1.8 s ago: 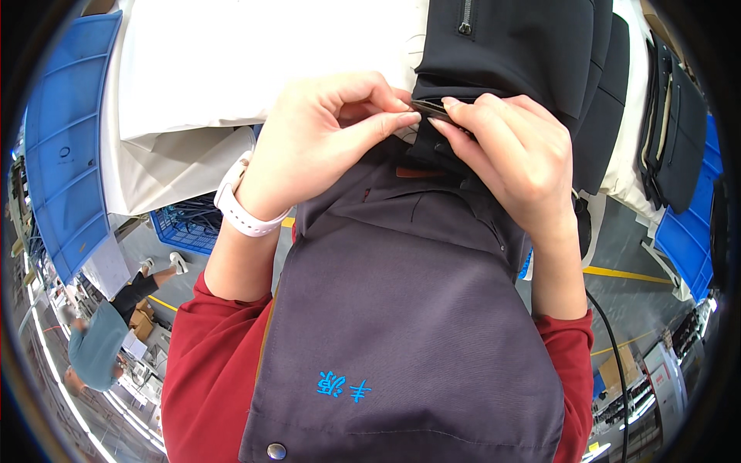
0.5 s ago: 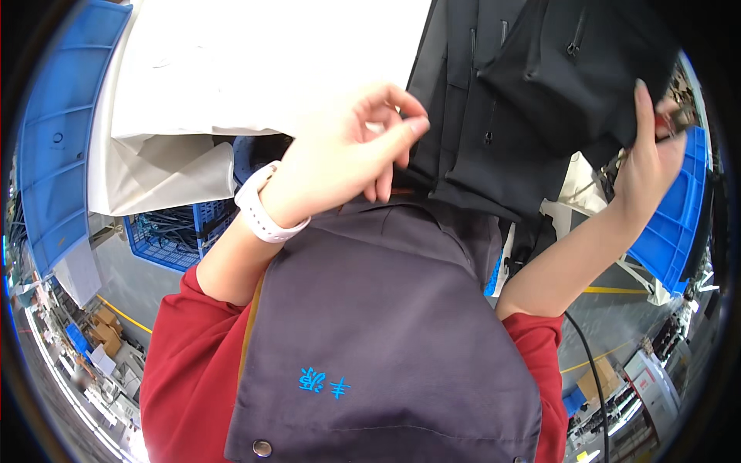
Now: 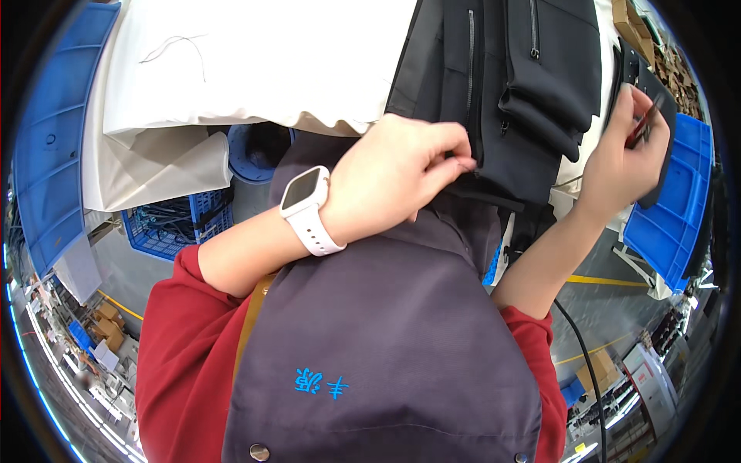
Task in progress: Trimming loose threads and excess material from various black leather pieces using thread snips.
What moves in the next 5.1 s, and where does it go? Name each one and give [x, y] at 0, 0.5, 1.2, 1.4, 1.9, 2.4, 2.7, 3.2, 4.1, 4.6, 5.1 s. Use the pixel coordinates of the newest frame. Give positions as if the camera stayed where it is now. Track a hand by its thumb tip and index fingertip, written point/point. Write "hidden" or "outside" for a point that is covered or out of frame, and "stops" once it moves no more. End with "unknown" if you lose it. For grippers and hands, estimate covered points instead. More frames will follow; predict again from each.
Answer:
red-handled thread snips: [644, 123] [566, 182] [429, 202] [501, 93] [453, 81] [437, 134] [440, 131] [430, 128] [502, 87] [452, 134] [471, 94]
black leather zippered piece: [521, 145] [504, 141] [480, 93] [456, 63] [443, 54] [455, 68] [452, 67] [451, 67] [485, 38] [492, 44] [492, 44]
black leather zippered piece: [463, 75] [463, 75] [463, 75] [463, 75] [463, 75] [463, 75] [463, 75] [463, 75] [463, 75] [446, 70] [426, 70]
left hand: [462, 167]/[458, 166] [463, 187]/[449, 159] [445, 70]/[422, 107] [398, 56]/[399, 96] [388, 91]/[394, 95] [375, 116]/[382, 115] [376, 124]/[383, 121] [377, 129]/[384, 127] [417, 199]/[417, 176] [409, 75]/[405, 101] [390, 101]/[386, 102]
right hand: [608, 84]/[622, 91] [544, 154]/[537, 148] [436, 166]/[433, 139] [473, 92]/[463, 77] [451, 90]/[462, 77] [434, 141]/[440, 122] [437, 136]/[444, 120] [431, 135]/[438, 119] [463, 80]/[490, 62] [431, 143]/[435, 106] [447, 101]/[466, 74]

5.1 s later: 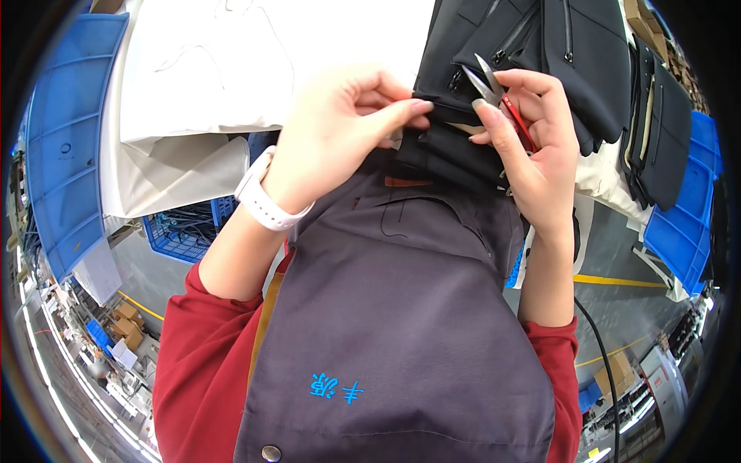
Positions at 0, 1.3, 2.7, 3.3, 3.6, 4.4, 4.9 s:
red-handled thread snips: [500, 102] [464, 132] [522, 92] [492, 151] [492, 150] [492, 148] [474, 145]
black leather zippered piece: [454, 75] [457, 86] [458, 85] [478, 51] stops
black leather zippered piece: [452, 156] [452, 156] [452, 156] [453, 120] [477, 99] [469, 105] [464, 117]
left hand: [419, 107]/[414, 108] [419, 121]/[418, 98] [239, 29]/[237, 12] [431, 146]/[433, 130] [460, 102]/[453, 107] [426, 118]/[432, 116] [417, 137]/[420, 133]
right hand: [476, 108]/[495, 81] [457, 140]/[464, 124] [479, 122]/[498, 76] [469, 145]/[477, 127] [498, 144]/[493, 107] [471, 152]/[487, 132] [470, 150]/[480, 137]

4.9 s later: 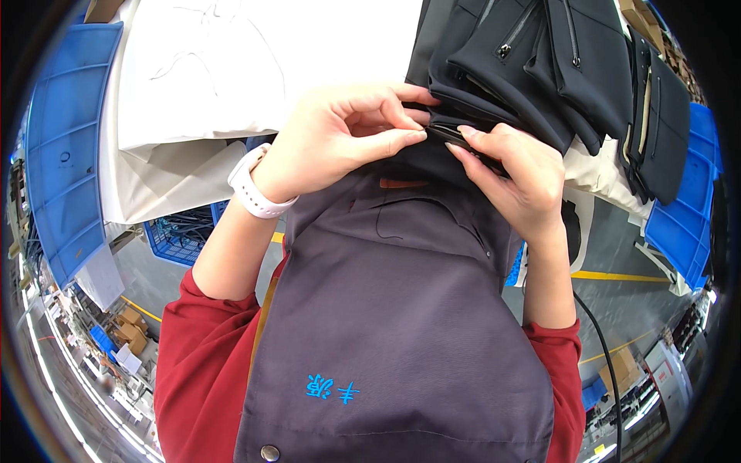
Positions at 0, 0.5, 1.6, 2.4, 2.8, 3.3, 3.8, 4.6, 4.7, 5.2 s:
red-handled thread snips: [465, 144] [465, 144] [489, 133] [494, 188] [486, 184] [475, 171] [483, 149] [475, 146] [472, 145] [497, 209]
black leather zippered piece: [461, 52] [461, 52] [461, 52] [492, 78] [489, 80] [508, 85] stops
black leather zippered piece: [454, 116] [451, 115] [446, 70] [451, 75] [448, 73] [459, 72] [450, 67] [447, 68] [449, 68] [454, 70]
left hand: [407, 137]/[410, 133] [412, 145]/[418, 140] [412, 155]/[433, 142] [433, 137]/[423, 141] [439, 157]/[431, 146] [421, 127]/[418, 125] [433, 134]/[428, 126] [425, 128]/[428, 127] [424, 127]/[427, 126] [419, 145]/[442, 109]
right hand: [462, 149]/[471, 135] [460, 149]/[471, 136] [445, 132]/[490, 160] [468, 144]/[496, 163] [464, 156]/[488, 148] [472, 169]/[478, 136] [471, 153]/[472, 139] [451, 152]/[473, 133] [447, 154]/[475, 131] [448, 228]/[483, 180]

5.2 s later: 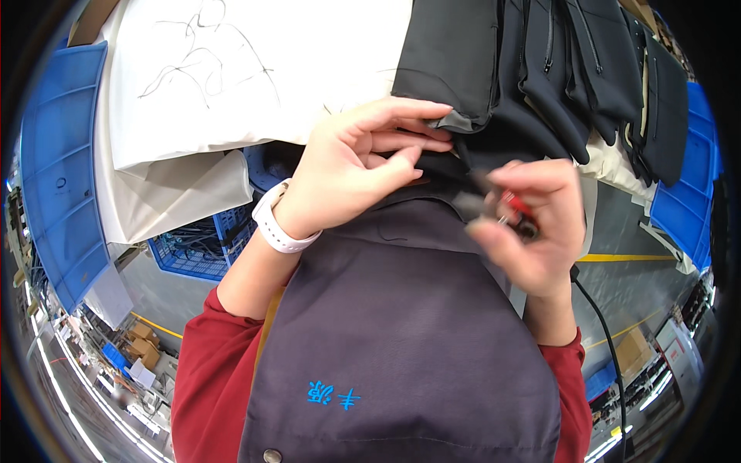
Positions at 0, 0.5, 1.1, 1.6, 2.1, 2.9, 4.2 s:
red-handled thread snips: [505, 206] [467, 170] [529, 176] [552, 103] [563, 141] [601, 105] [642, 135]
black leather zippered piece: [611, 64] [611, 64] [611, 64] [611, 64] [611, 64] [611, 64] [630, 59]
black leather zippered piece: [550, 69] [550, 69] [550, 69] [550, 69] [555, 50] [570, 41] [529, 57]
black leather zippered piece: [512, 81] [512, 81] [512, 81] [512, 81] [490, 40] [523, 27] [525, 11]
black leather zippered piece: [449, 64] [441, 63] [430, 41] stops
left hand: [420, 144]/[441, 105] [386, 138]/[397, 127] [164, 70]/[149, 36] [479, 143]/[484, 114] [482, 117]/[470, 115] [518, 123]/[517, 92] [533, 83]/[537, 66]
right hand: [457, 229]/[489, 178] [444, 167]/[461, 150] [474, 163]/[504, 127] [505, 96]/[546, 134] [518, 105]/[545, 133] [550, 81]/[580, 110] [610, 89]/[626, 104]

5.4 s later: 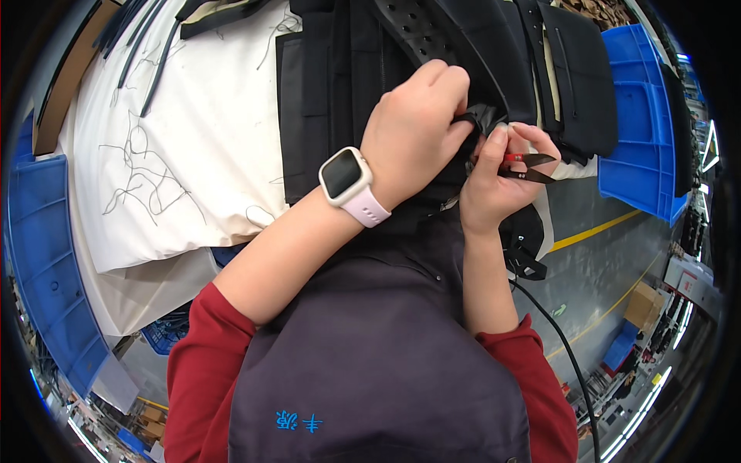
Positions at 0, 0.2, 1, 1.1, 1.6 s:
red-handled thread snips: [521, 167] [515, 167] [469, 130] [481, 113] [366, 284]
black leather zippered piece: [486, 58] [489, 60] [458, 62] [459, 49] [441, 72]
black leather zippered piece: [361, 75] [361, 75] [361, 75] [361, 75] [345, 167]
left hand: [456, 119]/[447, 105] [457, 130]/[460, 113] [306, 237]/[302, 233] [324, 259]/[314, 245] [321, 217]/[322, 213]
right hand: [494, 129]/[518, 128] [491, 131]/[514, 123] [453, 116]/[448, 82] [451, 92]/[453, 62] [348, 248]/[333, 232]

